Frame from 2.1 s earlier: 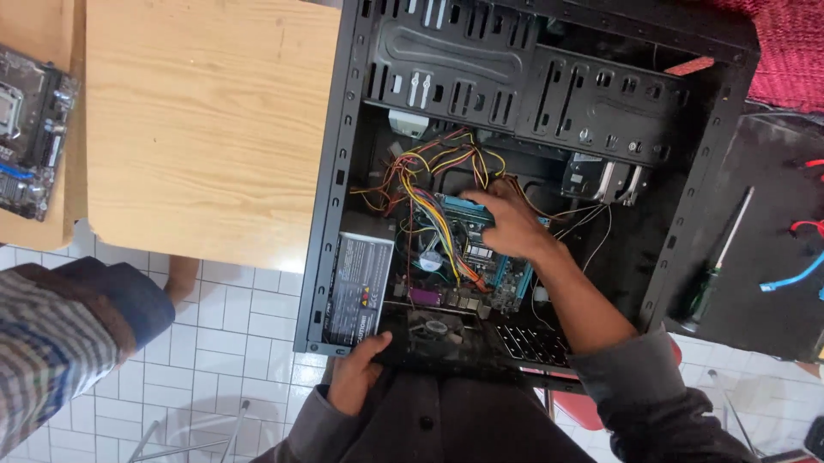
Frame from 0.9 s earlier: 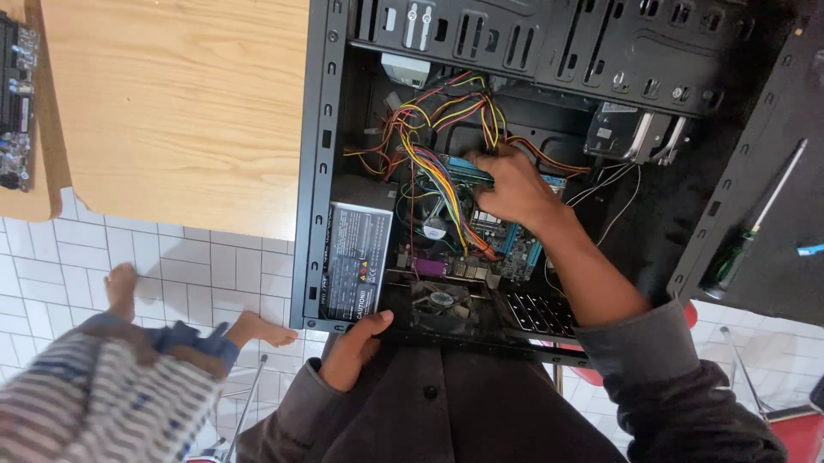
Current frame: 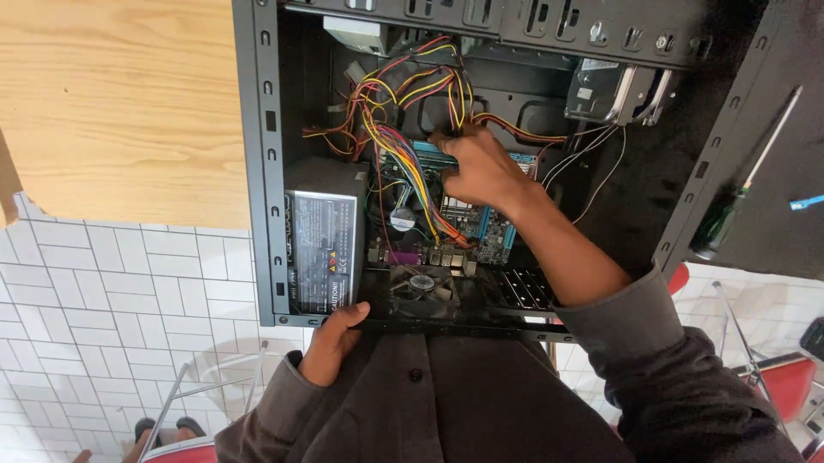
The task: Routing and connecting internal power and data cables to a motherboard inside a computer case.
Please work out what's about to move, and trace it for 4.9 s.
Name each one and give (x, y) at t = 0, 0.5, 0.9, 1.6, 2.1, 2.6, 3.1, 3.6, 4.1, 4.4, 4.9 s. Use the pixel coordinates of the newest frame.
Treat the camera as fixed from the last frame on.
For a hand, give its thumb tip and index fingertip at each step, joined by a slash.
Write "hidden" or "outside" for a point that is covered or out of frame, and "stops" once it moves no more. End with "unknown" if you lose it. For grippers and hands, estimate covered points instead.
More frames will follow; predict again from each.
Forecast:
black open computer case: (483, 141) (482, 143) (480, 144) (480, 148) (488, 149) (476, 167) (470, 198) (466, 171) (464, 168) (465, 172) (479, 164)
red and yellow power cable with black connectors: (471, 120) (470, 122) (469, 121) (465, 122) (471, 125) (463, 110) (463, 93) (461, 92) (450, 91) (457, 90) (433, 126)
left hand: (365, 304)/(393, 292) (365, 304)/(390, 301) (365, 305)/(392, 298) (365, 307)/(389, 294) (370, 312)/(391, 305) (354, 301)/(369, 304) (270, 312)/(293, 270) (300, 285)/(316, 237) (299, 287)/(315, 239) (296, 290)/(312, 243) (288, 289)/(315, 250)
right hand: (452, 179)/(433, 136) (451, 177)/(433, 136) (454, 176)/(434, 137) (451, 177)/(430, 138) (456, 180)/(423, 148) (458, 163)/(443, 148) (472, 155)/(465, 142) (461, 131)/(480, 141) (452, 143)/(449, 121) (463, 140)/(470, 134) (425, 198)/(426, 153)

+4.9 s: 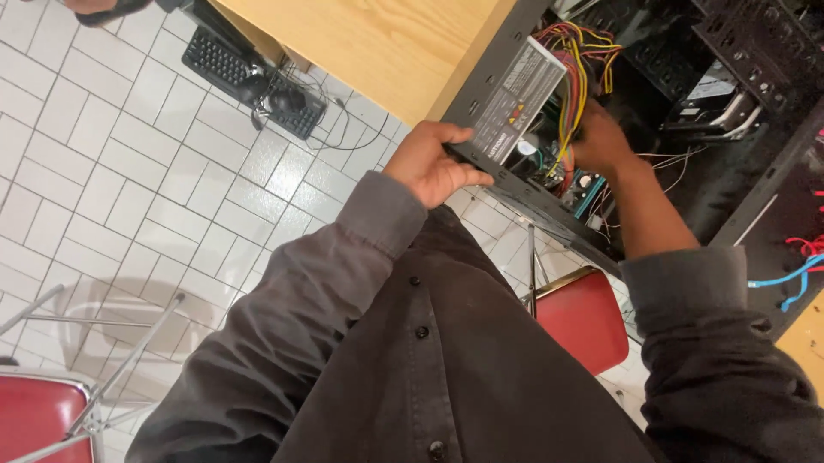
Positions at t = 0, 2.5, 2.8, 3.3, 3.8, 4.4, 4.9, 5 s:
black open computer case: (637, 116) (624, 99) (624, 99) (624, 99) (643, 97) (615, 102) (647, 91) (648, 93)
red and yellow power cable with black connectors: (608, 80) (663, 116) (663, 116) (663, 116) (663, 116) (663, 116) (622, 124) (613, 127)
left hand: (467, 132)/(452, 140) outside outside (590, 14)/outside outside outside outside outside
right hand: (550, 145)/(560, 115) (575, 160)/(571, 121) (568, 155)/(568, 120) (580, 177)/(589, 126) (778, 149)/(804, 124) (765, 159)/outside (630, 165)/(648, 168) (635, 166)/(629, 173)

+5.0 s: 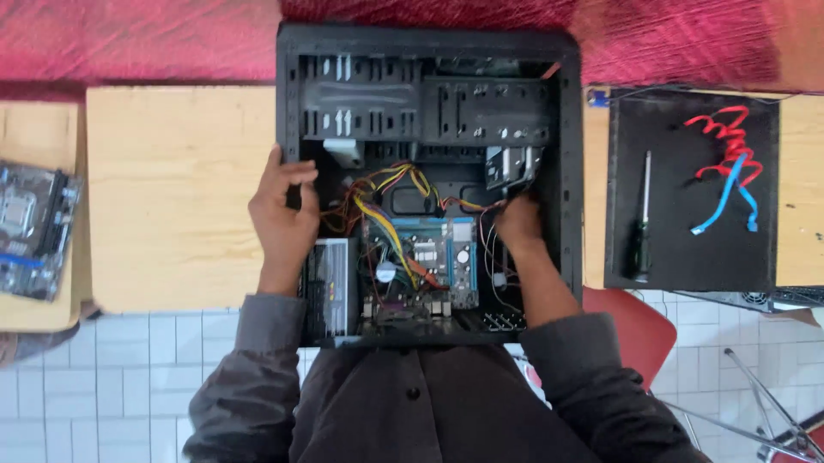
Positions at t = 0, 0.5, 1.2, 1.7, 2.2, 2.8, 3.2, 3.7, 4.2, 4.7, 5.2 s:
red and yellow power cable with black connectors: (451, 201) (454, 192) (446, 210) (448, 208) (461, 194) (433, 210) (426, 213) (426, 211) (448, 181) stops
left hand: (305, 182)/(317, 176) (300, 177)/(311, 171) (303, 174)/(317, 172) (301, 175)/(317, 174) (299, 176)/(318, 175) (300, 176)/(319, 175) (301, 175)/(318, 176) (301, 177)/(320, 176) (319, 190)/(339, 178) (391, 190)/(398, 172) (409, 182)/(407, 182)
right hand: (498, 210)/(501, 213) (550, 195)/(551, 200) (506, 217)/(524, 207) (509, 213)/(529, 203) (521, 209)/(542, 202) (470, 230)/(482, 213) (438, 273)/(442, 255) (441, 262)/(446, 244) (508, 210)/(523, 197) (540, 204)/(545, 197) (541, 203)/(545, 196)

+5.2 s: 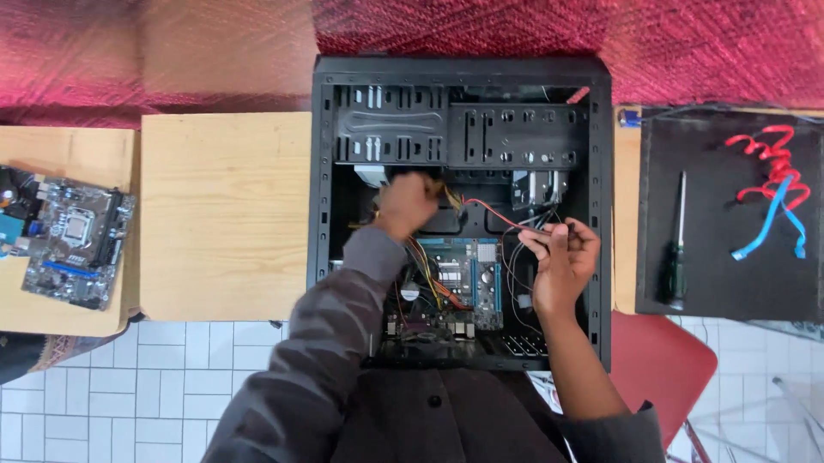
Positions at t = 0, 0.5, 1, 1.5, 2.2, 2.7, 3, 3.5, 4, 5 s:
red and yellow power cable with black connectors: (476, 202) (476, 215) (471, 249) (477, 203) (449, 214) (458, 220) (458, 219) (455, 215) (432, 193) (474, 188)
left hand: (433, 203)/(431, 202) (420, 185)/(429, 188) (429, 210)/(445, 187) (399, 242)/(415, 212) (372, 243)/(388, 220) (385, 249)/(390, 236) (381, 247)/(388, 238) (380, 249)/(386, 246) (378, 252)/(383, 256) (445, 269)/(457, 229)
right hand: (566, 228)/(570, 221) (578, 232)/(572, 222) (572, 245)/(559, 236) (529, 234)/(552, 226) (416, 263)/(422, 222) (421, 279)/(432, 238) (437, 263)/(446, 236) (423, 267)/(416, 241) (415, 214)/(405, 196) (541, 197)/(524, 180)

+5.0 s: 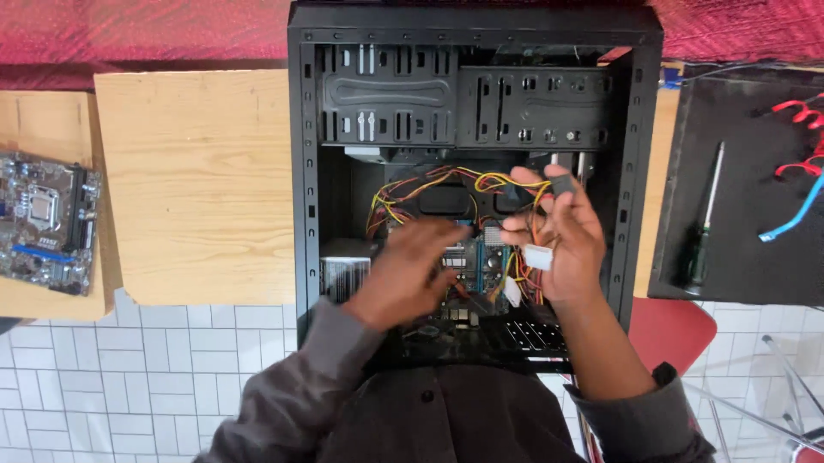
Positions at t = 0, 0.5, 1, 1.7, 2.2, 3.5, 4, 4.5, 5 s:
red and yellow power cable with black connectors: (489, 181) (510, 192) (492, 180) (471, 211) (472, 208) (477, 200) (476, 198) (485, 198) (497, 210)
power cable with white Molex connectors: (537, 257) (523, 292) (381, 309) (318, 284) (309, 289) (322, 299) (326, 291) (324, 290) (318, 293)
left hand: (452, 272)/(468, 231) (466, 318)/(477, 307) (340, 323)/(360, 284) (286, 305)/(309, 265) (275, 303)/(306, 270) (289, 297)/(322, 281) (296, 285)/(329, 271) (295, 287)/(328, 272) (286, 293)/(316, 280)
right hand: (570, 198)/(549, 172) (565, 181)/(552, 161) (517, 211)/(543, 155) (542, 274)/(525, 262) (512, 273)/(521, 231) (519, 189)/(510, 176) (558, 207)/(547, 207) (527, 215)/(509, 202) (540, 332)/(518, 311)

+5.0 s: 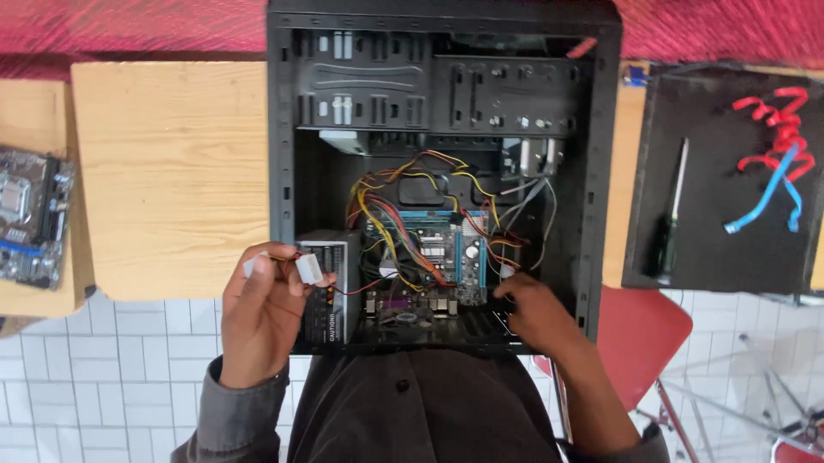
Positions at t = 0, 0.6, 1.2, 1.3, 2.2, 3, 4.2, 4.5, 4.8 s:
red and yellow power cable with black connectors: (469, 183) (470, 182) (461, 173) (468, 169) (473, 161) (467, 169) (462, 171) stops
power cable with white Molex connectors: (292, 264) (314, 251) (405, 234) (410, 236) (390, 198) (395, 192) (397, 215) stops
left hand: (259, 262)/(291, 251) (288, 252)/(311, 225) (403, 247)/(404, 208) (404, 240)/(409, 202) (408, 206)/(385, 196) (399, 186)/(386, 183) (403, 211)/(392, 209) stops
right hand: (518, 317)/(497, 297) (462, 222)/(448, 204) (441, 191)/(435, 176) (440, 193)/(434, 177) (440, 197)/(436, 183) (428, 228)/(425, 199) (429, 219)/(430, 201) (428, 220)/(428, 201) (430, 227)/(429, 205)

